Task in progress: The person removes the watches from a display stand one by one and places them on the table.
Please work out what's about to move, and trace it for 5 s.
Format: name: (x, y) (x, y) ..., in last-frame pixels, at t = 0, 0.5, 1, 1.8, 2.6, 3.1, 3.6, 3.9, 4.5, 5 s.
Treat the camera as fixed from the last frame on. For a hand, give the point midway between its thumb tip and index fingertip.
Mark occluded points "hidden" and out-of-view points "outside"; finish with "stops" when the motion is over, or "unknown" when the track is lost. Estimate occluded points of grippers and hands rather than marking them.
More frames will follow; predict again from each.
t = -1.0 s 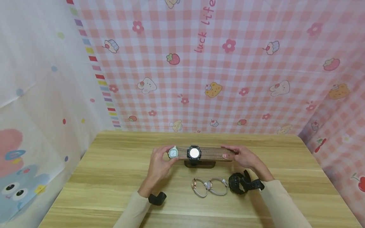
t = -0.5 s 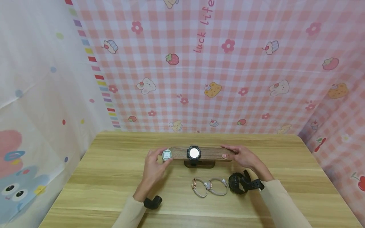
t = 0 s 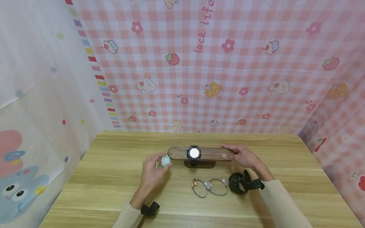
pale green square-faced watch: (165, 161) (172, 168) (179, 175) (184, 182) (186, 183) (186, 183) (182, 184) stops
left hand: (169, 158) (175, 166) (182, 173) (188, 179) (191, 181) (191, 181) (190, 168) (191, 156) (194, 151) (194, 151)

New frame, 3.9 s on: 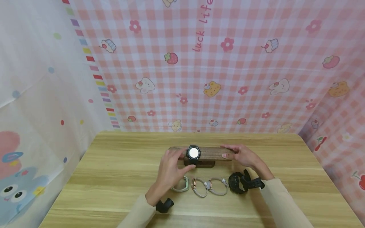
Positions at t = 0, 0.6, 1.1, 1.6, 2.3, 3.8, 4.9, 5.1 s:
black round-faced watch: (193, 153) (193, 153) (193, 153) (191, 153) (184, 152) (170, 153) (160, 162) (159, 167)
left hand: (190, 156) (194, 151) (193, 151) (191, 151) (185, 151) (172, 152) (163, 161) (162, 164)

